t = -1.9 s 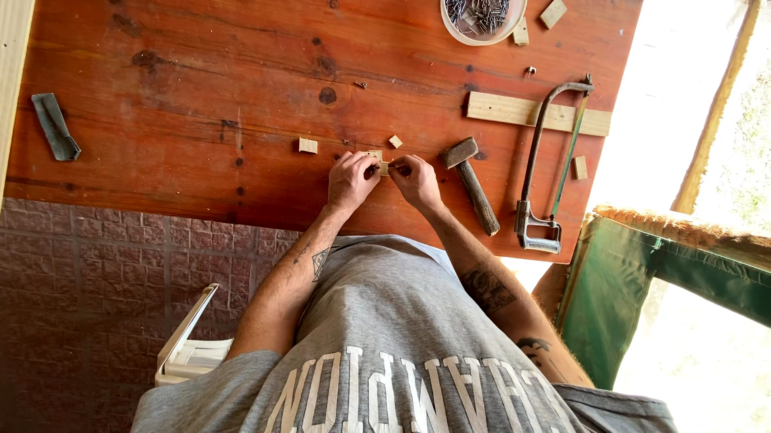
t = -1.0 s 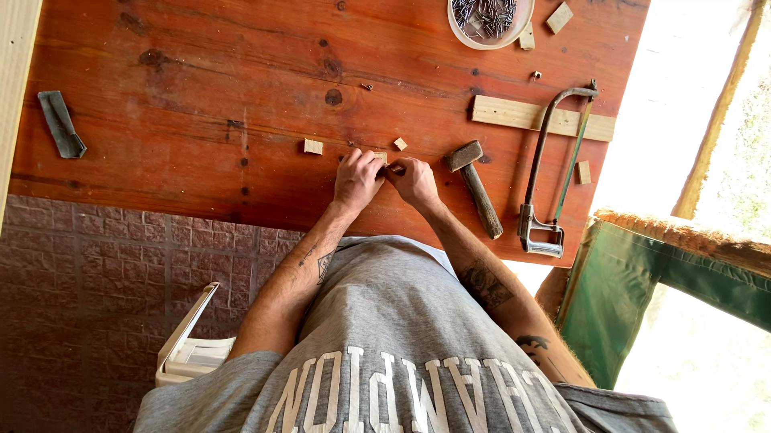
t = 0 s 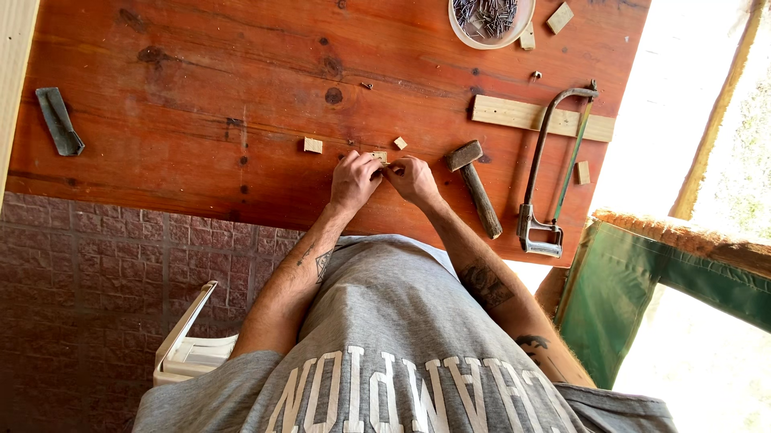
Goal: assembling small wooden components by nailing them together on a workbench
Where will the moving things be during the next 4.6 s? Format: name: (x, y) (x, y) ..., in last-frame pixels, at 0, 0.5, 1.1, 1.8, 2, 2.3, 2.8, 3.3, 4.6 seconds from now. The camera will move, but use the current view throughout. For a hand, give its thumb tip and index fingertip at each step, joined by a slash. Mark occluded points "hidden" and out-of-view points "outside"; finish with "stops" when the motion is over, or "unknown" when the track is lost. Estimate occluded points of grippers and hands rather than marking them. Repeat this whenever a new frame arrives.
small wooden block assembly: (382, 171) (380, 170) (386, 170) (386, 150) stops
small metal nail: (384, 167) (383, 166) (381, 166) hidden hidden hidden (380, 145) (377, 147) hidden
left hand: (379, 174)/(379, 170) (381, 171)/(381, 168) (380, 171)/(380, 169) (378, 149)/(380, 146) stops
right hand: (384, 171)/(387, 169) (383, 172)/(386, 169) (395, 173)/(399, 158) (386, 164)/(393, 127) (383, 163)/(388, 129) (382, 160)/(387, 130) (379, 146)/(385, 146) (380, 147)/(384, 145) (383, 159)/(387, 130)

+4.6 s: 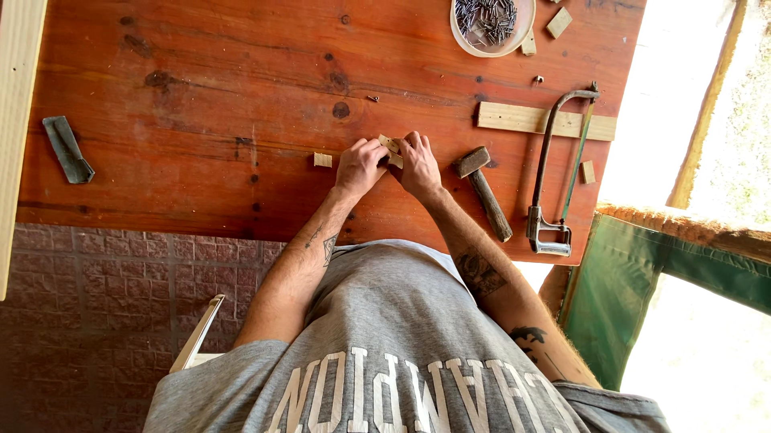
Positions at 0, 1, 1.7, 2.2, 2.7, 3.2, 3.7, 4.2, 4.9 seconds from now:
right hand: (392, 170)/(395, 141) (391, 159)/(394, 157) (391, 159)/(396, 157) (390, 159)/(396, 157) (482, 169)/(485, 172) (481, 190)/(495, 185) (413, 169)/(417, 162) (392, 170)/(397, 155) (394, 172)/(400, 155)

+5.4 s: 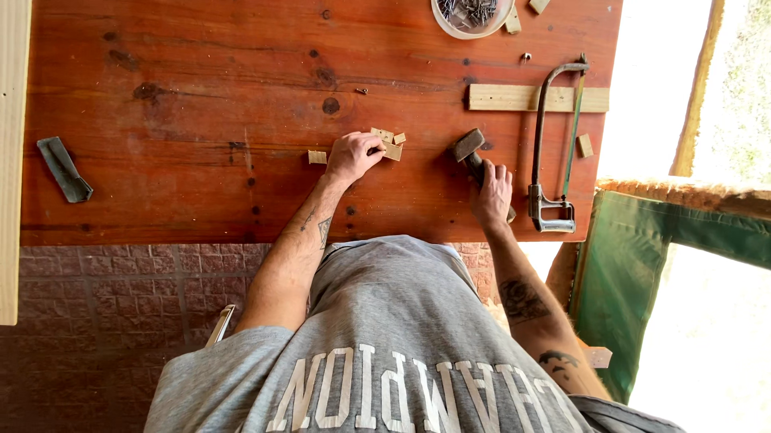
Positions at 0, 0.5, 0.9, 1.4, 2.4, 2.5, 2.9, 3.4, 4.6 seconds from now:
small sledge hammer: (479, 170) (416, 175) (405, 171) (401, 173) (405, 166) (407, 166) (401, 167) (410, 166) (428, 169)
right hand: (468, 180)/(486, 160) (409, 181)/(420, 185) (399, 177)/(412, 181) (394, 179)/(406, 183) (398, 171)/(410, 178) (400, 171)/(412, 178) (393, 174)/(406, 180) (403, 170)/(414, 180) (421, 169)/(428, 179)

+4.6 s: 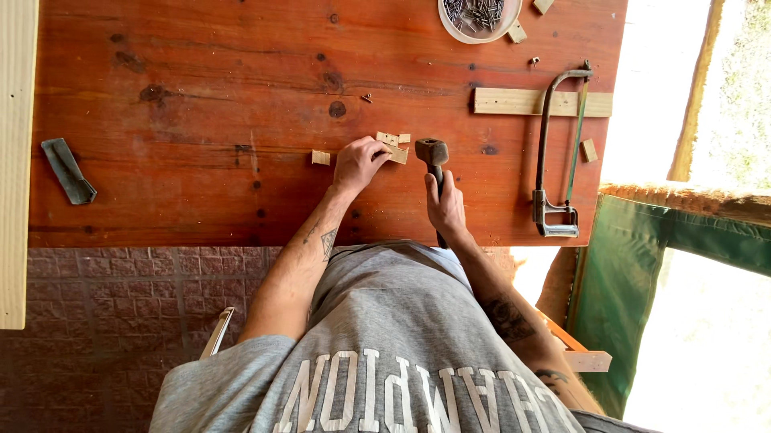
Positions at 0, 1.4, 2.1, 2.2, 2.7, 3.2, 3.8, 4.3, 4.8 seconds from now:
small sledge hammer: (436, 176) (438, 181) (414, 167) (412, 168) (406, 172) (408, 167) (408, 152) (410, 166) (408, 153)
left hand: (388, 156)/(386, 154) (390, 179)/(398, 149) (389, 179)/(393, 151) (389, 179)/(393, 152) (388, 179)/(394, 152) (388, 180)/(393, 153) (389, 176)/(396, 148) (388, 182)/(395, 154) (390, 184)/(397, 156)
right hand: (429, 175)/(436, 186) (431, 180)/(438, 191) (408, 173)/(419, 178) (407, 173)/(417, 178) (398, 177)/(412, 179) (402, 172)/(416, 176) (402, 158)/(415, 161) (405, 172)/(416, 174) (404, 160)/(415, 161)

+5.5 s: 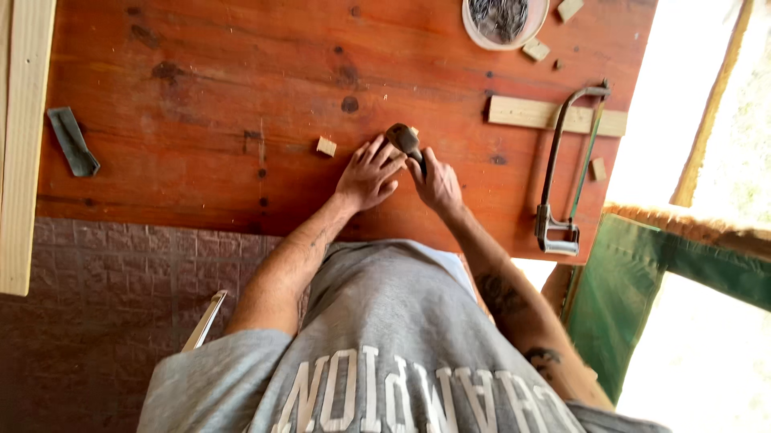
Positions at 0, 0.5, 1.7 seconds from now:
small sledge hammer: (414, 155) (420, 171) (473, 184)
left hand: (396, 182)/(405, 158) (395, 184)/(404, 158) (386, 166)/(400, 153)
right hand: (408, 161)/(420, 164) (412, 178)/(427, 178) (461, 188)/(480, 188)

